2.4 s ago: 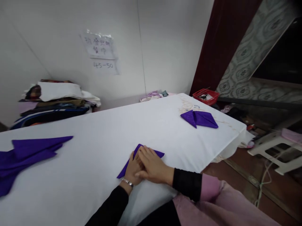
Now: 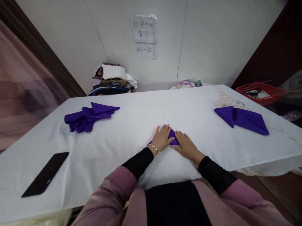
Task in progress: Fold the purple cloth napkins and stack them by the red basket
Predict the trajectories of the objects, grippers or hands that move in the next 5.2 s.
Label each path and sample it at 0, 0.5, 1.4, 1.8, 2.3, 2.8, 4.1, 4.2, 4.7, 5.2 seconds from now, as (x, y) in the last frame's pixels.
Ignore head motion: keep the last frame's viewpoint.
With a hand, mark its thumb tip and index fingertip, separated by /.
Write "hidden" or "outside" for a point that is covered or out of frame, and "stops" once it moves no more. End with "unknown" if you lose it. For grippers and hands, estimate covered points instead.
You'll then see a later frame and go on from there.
purple cloth napkin: (171, 137) (171, 137) (171, 137) (171, 137) (169, 140) (170, 137) (176, 124) (176, 124) (175, 125) (168, 129)
left hand: (172, 137)/(170, 128) (176, 140)/(172, 129) (156, 133)/(155, 134) (166, 136)/(162, 136) (166, 139)/(167, 133) (166, 136)/(169, 129) (173, 133)/(170, 137) (174, 133)/(171, 137) (176, 136)/(172, 141) (161, 122)/(164, 123)

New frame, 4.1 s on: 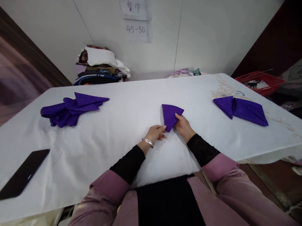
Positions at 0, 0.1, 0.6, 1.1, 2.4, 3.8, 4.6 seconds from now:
purple cloth napkin: (171, 116) (171, 116) (169, 117) (162, 122) (163, 129) (172, 117) (171, 118)
left hand: (167, 126)/(165, 130) (168, 126)/(166, 131) (171, 130)/(167, 135) (154, 114)/(158, 116) (164, 129)/(165, 118) (153, 124)/(154, 117) (151, 123)/(154, 119)
right hand: (175, 113)/(175, 112) (174, 114)/(175, 112) (174, 114)/(174, 113) (167, 119)/(165, 117) (167, 124)/(163, 120) (177, 112)/(175, 112) (175, 114)/(173, 113)

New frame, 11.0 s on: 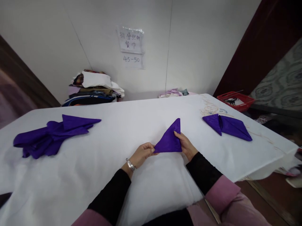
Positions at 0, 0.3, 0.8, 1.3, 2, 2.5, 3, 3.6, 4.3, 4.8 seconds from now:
purple cloth napkin: (170, 140) (176, 144) (207, 145) (229, 142) (202, 125) stops
left hand: (156, 150)/(153, 150) (165, 149)/(162, 147) (195, 142)/(193, 139) (209, 143)/(208, 137) (192, 149)/(196, 148) stops
right hand: (174, 133)/(172, 132) (183, 137)/(181, 136) (215, 142)/(213, 139) (239, 138)/(238, 137) (213, 122)/(212, 120) unknown

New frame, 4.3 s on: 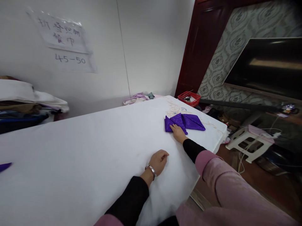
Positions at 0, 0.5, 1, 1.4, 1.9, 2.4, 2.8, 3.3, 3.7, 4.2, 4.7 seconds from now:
purple cloth napkin: (4, 167) (4, 167) (4, 167) (4, 167) (4, 167) (4, 167) (4, 167) (4, 167) (4, 167) (4, 167) outside
left hand: (165, 157)/(169, 157) (166, 157)/(169, 157) (165, 157)/(169, 157) (165, 157)/(169, 157) (156, 167)/(161, 163) (108, 197)/(110, 182) outside/(43, 219) outside outside outside outside
right hand: (175, 132)/(170, 126) (179, 136)/(176, 128) (180, 139)/(181, 132) (182, 139)/(184, 133) (173, 161)/(170, 151) (143, 195)/(139, 184) (154, 170)/(151, 162) outside/(99, 220) outside outside outside

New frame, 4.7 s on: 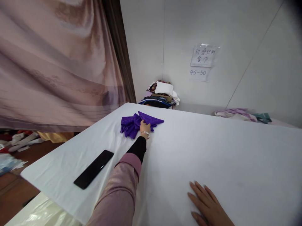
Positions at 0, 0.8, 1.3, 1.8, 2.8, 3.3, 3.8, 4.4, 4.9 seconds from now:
purple cloth napkin: (150, 119) (165, 138) (195, 166) (199, 175) (196, 178) (202, 181) (199, 183) (204, 186) (205, 188)
left hand: (149, 124)/(146, 120) (171, 140)/(170, 144) (199, 182)/(195, 182) (203, 193)/(203, 191) (207, 199)/(207, 191) (203, 192)/(199, 185) (194, 183)/(187, 169) (190, 183)/(195, 179) (199, 199)/(203, 200)
right hand: (195, 213)/(187, 195) (195, 206)/(191, 191) (206, 191)/(210, 170) (208, 195)/(208, 174) (219, 192)/(212, 187) (232, 190)/(225, 188) (211, 205)/(210, 203) (211, 217)/(207, 211) (221, 209)/(216, 184)

